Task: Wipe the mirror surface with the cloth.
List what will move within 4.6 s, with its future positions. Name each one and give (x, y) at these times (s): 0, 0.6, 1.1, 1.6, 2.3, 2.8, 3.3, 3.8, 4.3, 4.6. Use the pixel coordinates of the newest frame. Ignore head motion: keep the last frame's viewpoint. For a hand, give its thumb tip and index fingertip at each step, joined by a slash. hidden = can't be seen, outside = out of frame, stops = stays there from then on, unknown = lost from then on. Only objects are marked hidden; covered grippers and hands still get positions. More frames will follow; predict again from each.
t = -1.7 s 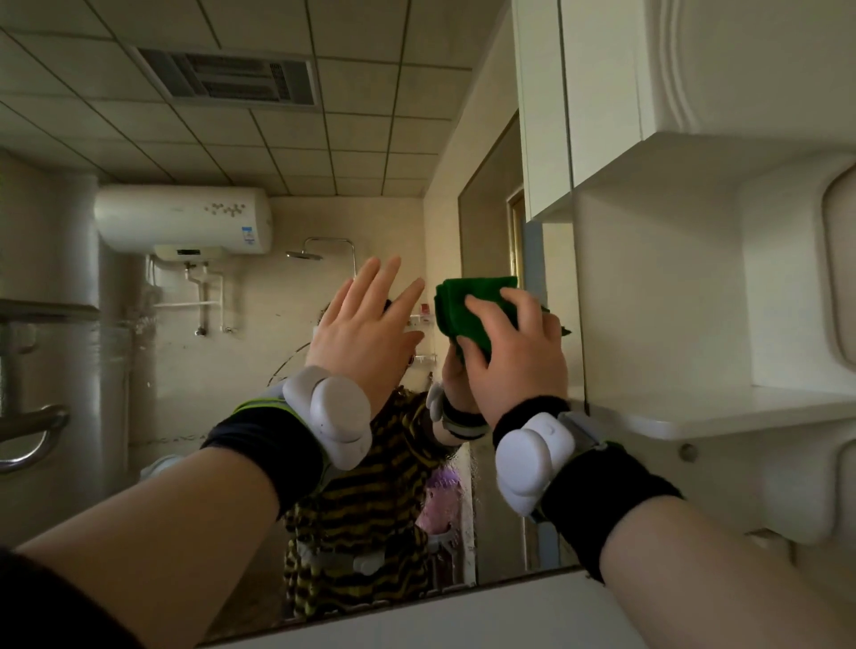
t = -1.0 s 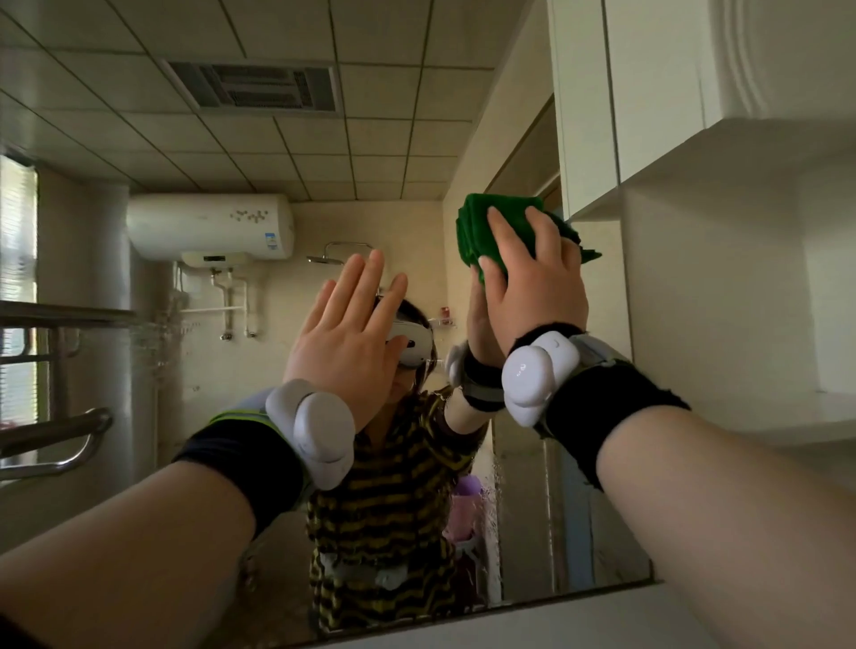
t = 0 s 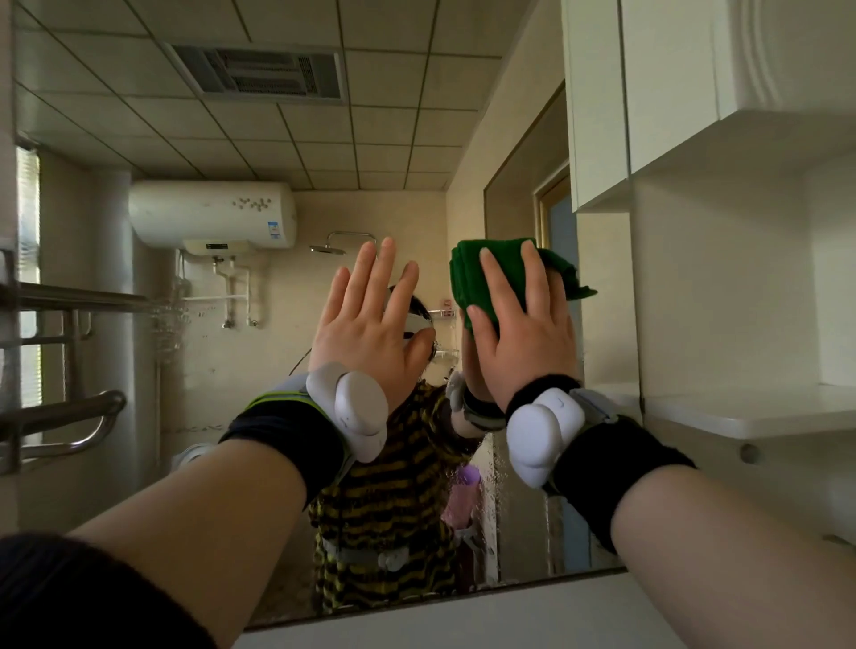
folded green cloth: (508, 280) (495, 250) (463, 305) (431, 222) (403, 283) (383, 245) (371, 237) (334, 287) (299, 216) (294, 220)
left hand: (432, 320)/(410, 251) (430, 320)/(411, 250) (386, 322)/(367, 250) (337, 343)/(312, 276) (336, 345)/(310, 283) (336, 344)/(314, 280) (319, 341)/(293, 271) (229, 352)/(187, 271) (230, 355)/(184, 275) (221, 358)/(184, 278)
right hand: (476, 306)/(488, 250) (460, 275)/(473, 223) (430, 332)/(440, 282) (392, 250)/(400, 191) (364, 316)/(371, 257) (339, 277)/(349, 214) (327, 273)/(337, 209) (291, 326)/(301, 262) (257, 253)/(260, 185) (248, 253)/(256, 188)

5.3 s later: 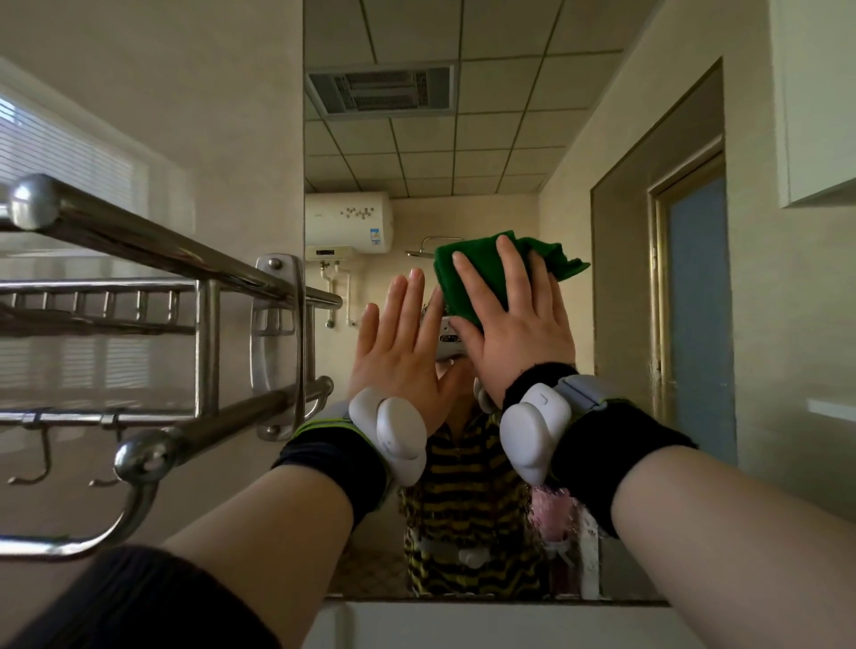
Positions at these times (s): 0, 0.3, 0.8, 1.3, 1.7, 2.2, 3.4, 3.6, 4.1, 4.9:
folded green cloth: (496, 277) (483, 241) (472, 231) (445, 269) (423, 237) (409, 224) (363, 250) (371, 267) (381, 290) (374, 299)
left hand: (469, 349)/(429, 277) (427, 351)/(368, 277) (417, 354)/(344, 278) (413, 350)/(343, 283) (409, 357)/(341, 276) (406, 344)/(347, 284) (357, 324)/(317, 297) (367, 307)/(325, 286) (380, 350)/(326, 271) (338, 331)/(335, 278)
right hand: (454, 312)/(463, 253) (441, 276)/(448, 215) (428, 267)/(438, 206) (403, 310)/(408, 250) (384, 275)/(384, 212) (371, 266)/(370, 205) (325, 288)/(316, 232) (340, 313)/(317, 256) (356, 343)/(340, 284) (360, 352)/(350, 277)

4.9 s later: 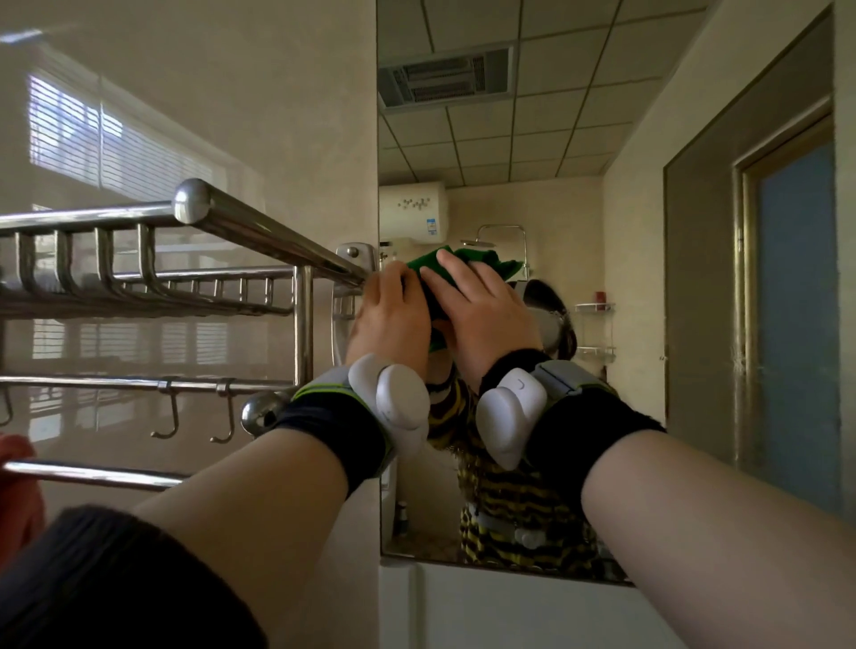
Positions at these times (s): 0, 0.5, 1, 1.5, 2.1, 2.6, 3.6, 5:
folded green cloth: (445, 282) (443, 301) (454, 313) (485, 277) (504, 303) (523, 303) (575, 305) (658, 304)
left hand: (411, 313)/(408, 263) (422, 326)/(421, 282) (435, 334)/(431, 302) (464, 302)/(461, 271) (483, 325)/(482, 296) (505, 326)/(501, 297) (551, 324)/(551, 295) (643, 321)/(645, 286)
right hand: (434, 331)/(423, 262) (439, 350)/(425, 282) (459, 357)/(440, 290) (498, 308)/(476, 247) (515, 338)/(499, 285) (538, 335)/(521, 281) (585, 340)/(571, 285) (677, 347)/(662, 285)

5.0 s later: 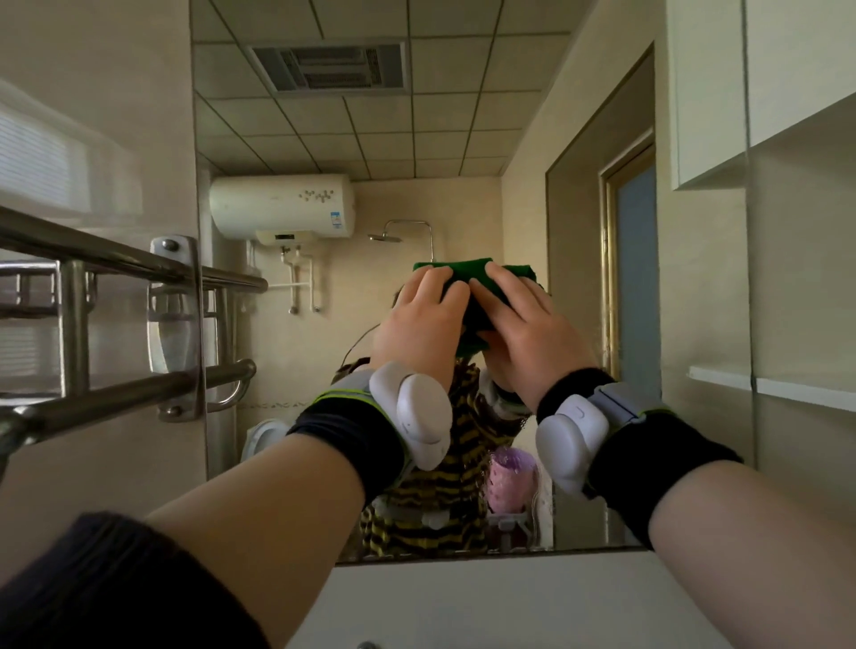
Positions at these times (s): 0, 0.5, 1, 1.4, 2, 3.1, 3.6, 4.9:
folded green cloth: (471, 298) (499, 279) (527, 310) (553, 282) (570, 300) (604, 288) (619, 308) (687, 304)
left hand: (455, 315)/(459, 282) (482, 298)/(484, 263) (511, 330)/(513, 297) (538, 301)/(538, 268) (553, 318)/(553, 288) (592, 304)/(589, 274) (608, 330)/(607, 299) (680, 319)/(679, 286)
right hand: (490, 337)/(476, 281) (510, 310)/(498, 258) (544, 346)/(527, 295) (572, 320)/(552, 259) (580, 341)/(569, 285) (620, 322)/(605, 266) (630, 350)/(620, 293) (693, 339)/(685, 284)

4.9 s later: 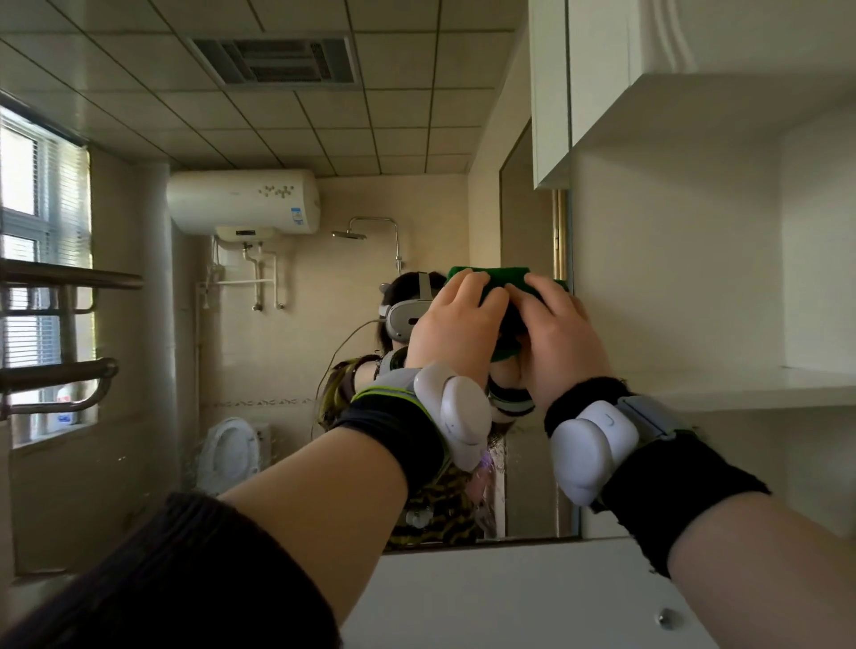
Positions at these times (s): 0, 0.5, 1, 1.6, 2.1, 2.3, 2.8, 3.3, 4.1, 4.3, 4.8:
folded green cloth: (506, 304) (528, 306) (527, 338) (507, 343) (452, 333) (449, 325) (434, 342) (408, 346) (354, 345) (346, 358) (323, 336)
left hand: (492, 319)/(497, 286) (515, 327)/(521, 292) (516, 371)/(518, 333) (486, 361)/(494, 330) (423, 347)/(434, 317) (415, 342)/(427, 312) (404, 361)/(414, 332) (369, 371)/(384, 341) (319, 375)/(329, 343) (309, 399)/(318, 363) (288, 355)/(299, 327)
right hand: (516, 339)/(509, 284) (522, 345)/(534, 291) (513, 377)/(534, 333) (498, 381)/(514, 333) (452, 369)/(457, 311) (446, 363)/(451, 304) (435, 390)/(441, 332) (407, 386)/(411, 329) (358, 382)/(356, 320) (344, 397)/(344, 332) (328, 366)/(317, 299)

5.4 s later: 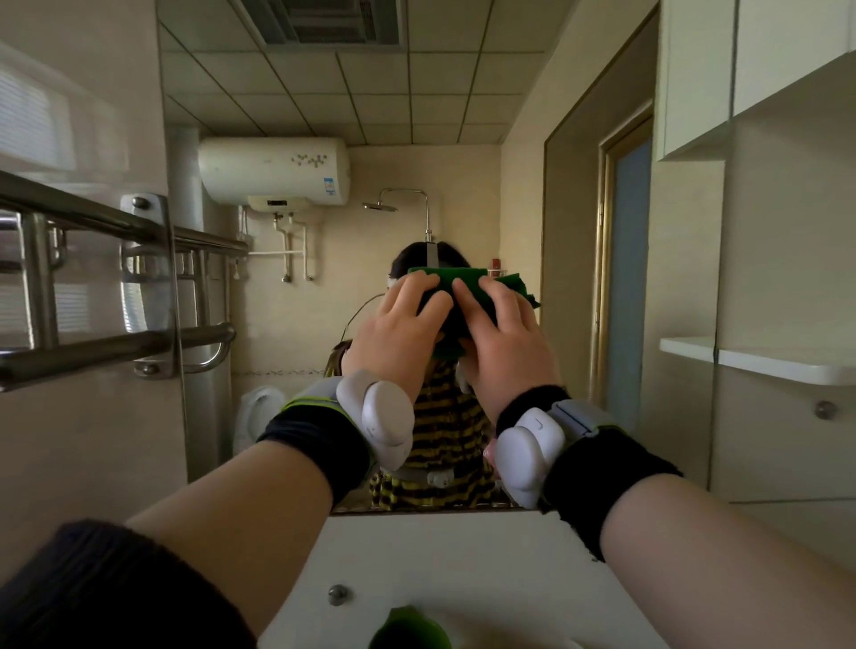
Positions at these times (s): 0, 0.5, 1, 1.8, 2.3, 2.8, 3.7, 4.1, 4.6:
folded green cloth: (465, 305) (449, 318) (421, 289) (390, 322) (349, 284) (319, 317) (273, 318) (260, 317) (243, 313)
left hand: (428, 332)/(440, 300) (412, 345)/(425, 307) (388, 308)/(395, 277) (357, 343)/(365, 314) (312, 317)/(324, 281) (288, 351)/(296, 320) (242, 377)/(251, 329) (226, 362)/(234, 322) unknown
right hand: (464, 339)/(460, 275) (448, 351)/(441, 283) (423, 323)/(411, 254) (395, 352)/(376, 284) (355, 315)/(336, 250) (328, 342)/(307, 282) (275, 342)/(258, 284) (265, 342)/(239, 280) (248, 347)/(223, 279)

